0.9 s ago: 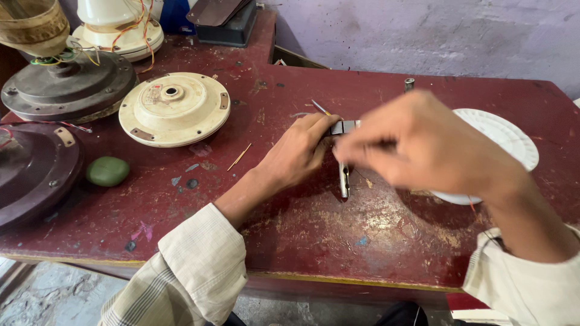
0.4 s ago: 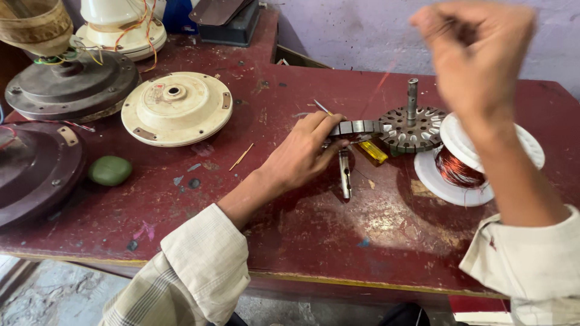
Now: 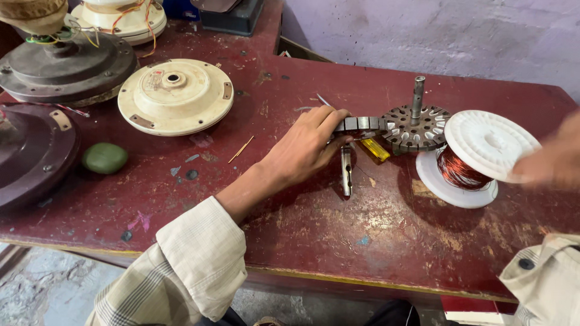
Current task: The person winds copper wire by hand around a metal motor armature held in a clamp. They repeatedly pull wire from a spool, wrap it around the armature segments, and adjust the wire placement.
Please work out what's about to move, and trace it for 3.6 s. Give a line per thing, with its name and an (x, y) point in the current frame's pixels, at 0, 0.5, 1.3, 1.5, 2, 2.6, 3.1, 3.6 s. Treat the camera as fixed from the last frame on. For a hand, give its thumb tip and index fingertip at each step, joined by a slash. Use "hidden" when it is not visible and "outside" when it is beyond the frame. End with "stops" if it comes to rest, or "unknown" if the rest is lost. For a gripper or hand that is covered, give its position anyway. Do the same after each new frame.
thin copper wire strand: (408, 54) (418, 29) (442, 35) (421, 55) (361, 111) (393, 108) (357, 181) (346, 117)
right hand: (424, 192)/(421, 191) (501, 14)/(465, 41) outside/(516, 3) (493, 16)/(496, 4) (373, 105)/(365, 102) (424, 109)/(409, 111) (372, 197)/(361, 188) (353, 114)/(349, 114)

